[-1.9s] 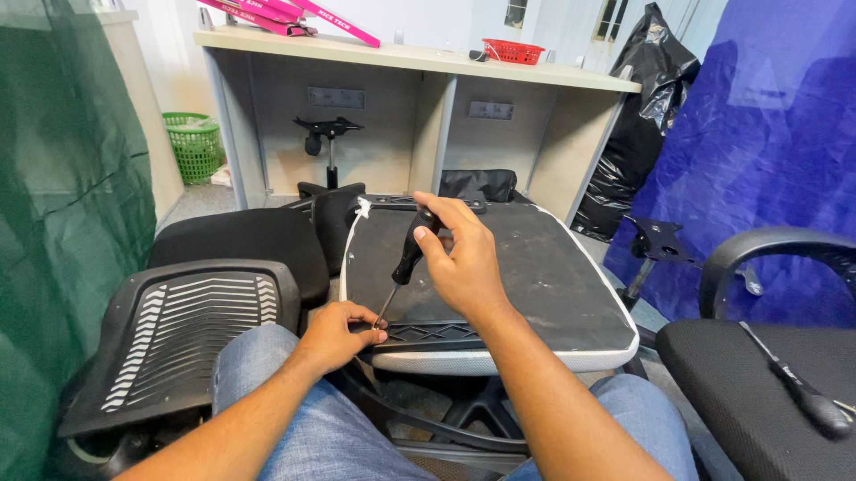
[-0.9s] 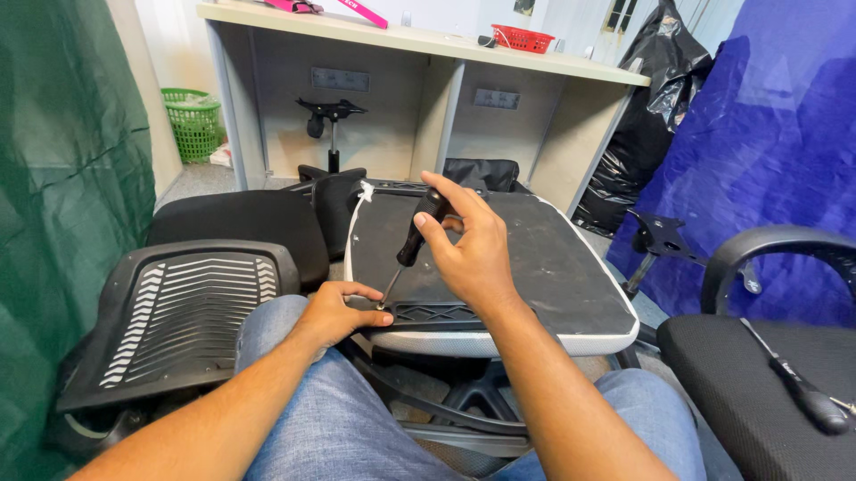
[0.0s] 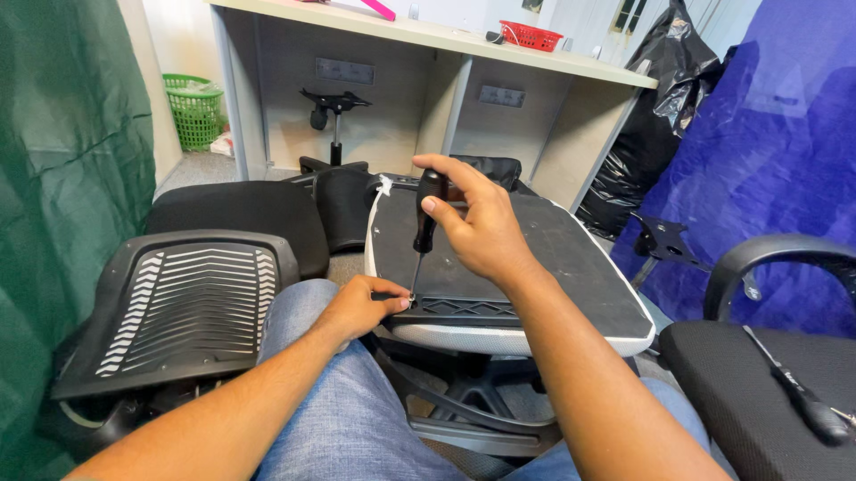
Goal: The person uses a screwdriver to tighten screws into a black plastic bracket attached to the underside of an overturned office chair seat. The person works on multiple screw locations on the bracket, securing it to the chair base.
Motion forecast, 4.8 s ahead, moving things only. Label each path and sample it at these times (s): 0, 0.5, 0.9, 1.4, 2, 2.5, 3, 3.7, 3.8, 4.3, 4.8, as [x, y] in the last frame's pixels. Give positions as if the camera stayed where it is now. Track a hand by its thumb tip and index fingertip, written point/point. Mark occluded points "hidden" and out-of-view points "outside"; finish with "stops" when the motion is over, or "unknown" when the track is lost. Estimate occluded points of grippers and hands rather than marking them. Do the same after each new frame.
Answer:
black-handled screwdriver: [425, 230] [431, 230] [432, 231] [437, 232] [440, 223] [444, 207] [441, 200] [423, 197] [420, 197] [424, 204] [422, 208]
right hand: [426, 203]/[417, 158] [436, 192]/[431, 151] [430, 193]/[429, 160] [427, 201]/[429, 170] [436, 195]/[433, 168] [448, 192]/[442, 160] [449, 180]/[449, 146] [425, 179]/[417, 159] [426, 183]/[415, 160] [429, 185]/[422, 161] [421, 194]/[417, 179]

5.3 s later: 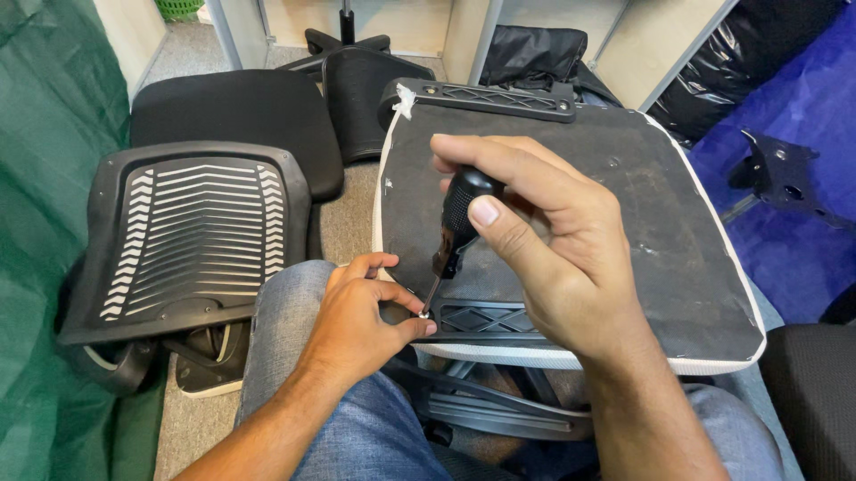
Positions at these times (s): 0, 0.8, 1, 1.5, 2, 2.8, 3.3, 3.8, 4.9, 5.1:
right hand: [472, 211]/[451, 155] [432, 215]/[442, 168] [465, 213]/[446, 143] [454, 203]/[454, 153] [442, 209]/[453, 163] [481, 206]/[459, 153] [454, 217]/[459, 177] [479, 224]/[446, 170] [489, 212]/[473, 152] [457, 227]/[451, 171]

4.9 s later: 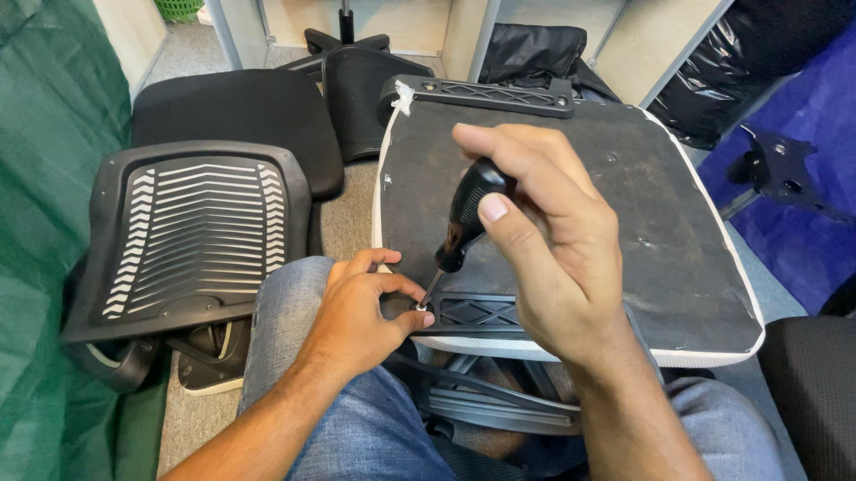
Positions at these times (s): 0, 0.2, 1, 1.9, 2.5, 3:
black-handled screwdriver: [460, 232] [455, 241] [463, 251] [462, 238] [465, 238] [453, 244]
right hand: [486, 206]/[470, 147] [455, 221]/[449, 166] [450, 222]/[467, 170] [490, 210]/[482, 155] [499, 205]/[475, 155] [486, 216]/[466, 159]

